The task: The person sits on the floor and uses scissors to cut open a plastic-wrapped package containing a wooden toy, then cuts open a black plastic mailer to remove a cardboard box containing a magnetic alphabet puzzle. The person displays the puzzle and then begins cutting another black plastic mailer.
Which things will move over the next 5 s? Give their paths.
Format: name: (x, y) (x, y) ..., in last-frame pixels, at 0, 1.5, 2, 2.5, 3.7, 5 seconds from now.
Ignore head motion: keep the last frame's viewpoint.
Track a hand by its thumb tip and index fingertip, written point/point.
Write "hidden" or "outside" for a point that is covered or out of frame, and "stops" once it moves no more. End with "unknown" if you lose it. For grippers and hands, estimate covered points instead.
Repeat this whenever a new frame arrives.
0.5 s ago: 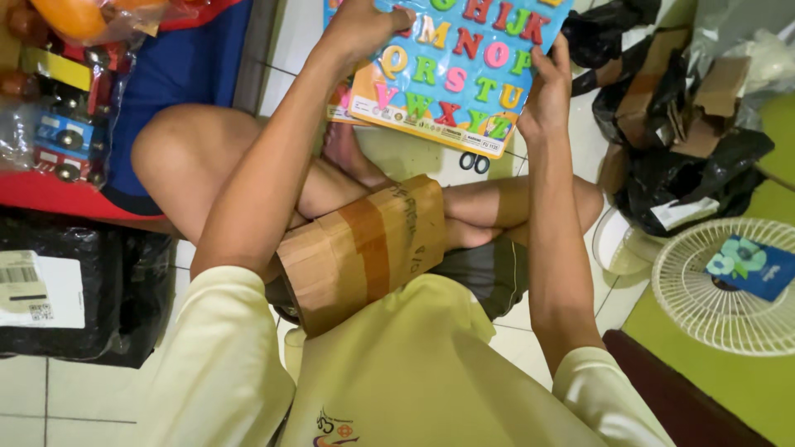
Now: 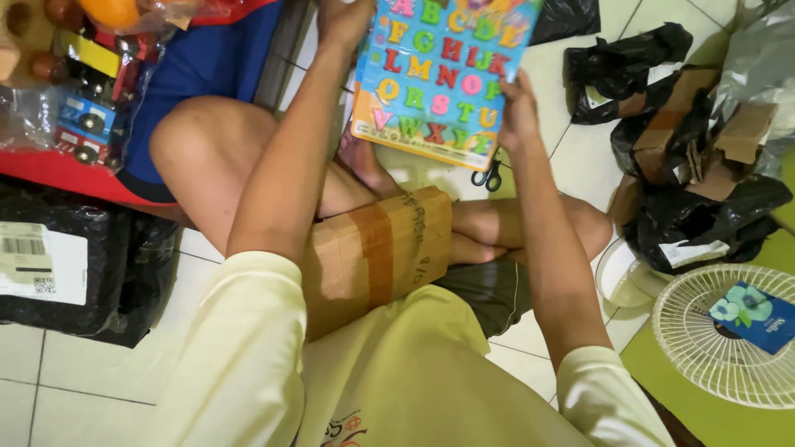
colorful magnetic alphabet puzzle: (437, 72) hidden hidden outside hidden hidden
flat taped cardboard box: (376, 258) (376, 258) (376, 258) (390, 232) hidden hidden
black-handled scissors: (488, 174) (488, 174) (488, 174) (488, 174) (488, 174) (533, 148)
flat black plastic mailer: (565, 17) (565, 17) (565, 17) (565, 17) (565, 17) (453, 63)
right hand: (502, 79)/(502, 59) (509, 163)/(498, 159) (513, 177)/(504, 172) (461, 211)/(464, 183) (608, 186)/(600, 173) (532, 166)/(532, 149)

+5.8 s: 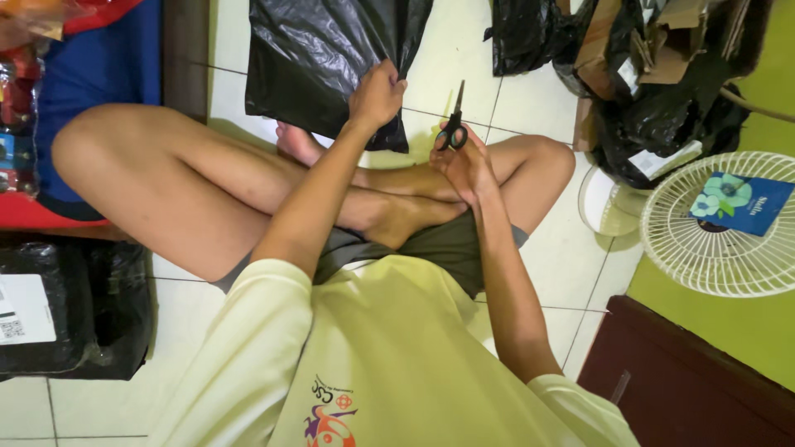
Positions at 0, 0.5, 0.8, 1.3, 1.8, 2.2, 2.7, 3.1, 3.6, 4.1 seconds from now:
black-handled scissors: (456, 120) (398, 111) (406, 117) (404, 112) (451, 105) (452, 89) (449, 101) (449, 101) (449, 101) hidden
flat black plastic mailer: (335, 60) (315, 57) (314, 53) (320, 50) (323, 50) (322, 47) (358, 53) (372, 42) (384, 49) (366, 59)
left hand: (404, 80)/(391, 78) (385, 85)/(381, 87) (388, 92)/(388, 92) (388, 94)/(388, 98) (384, 89)/(378, 91) (382, 86)/(376, 88) (335, 38)/(320, 33) (372, 70)/(370, 77) (305, 132)/(291, 123) (301, 83)/(275, 41)
right hand: (461, 132)/(443, 126) (413, 110)/(393, 123) (407, 119)/(405, 125) (406, 127)/(414, 126) (448, 113)/(456, 106) (398, 100)/(387, 86) (384, 118)/(388, 129) (386, 110)/(398, 100) (444, 42)/(441, 27) (357, 85)/(356, 63)

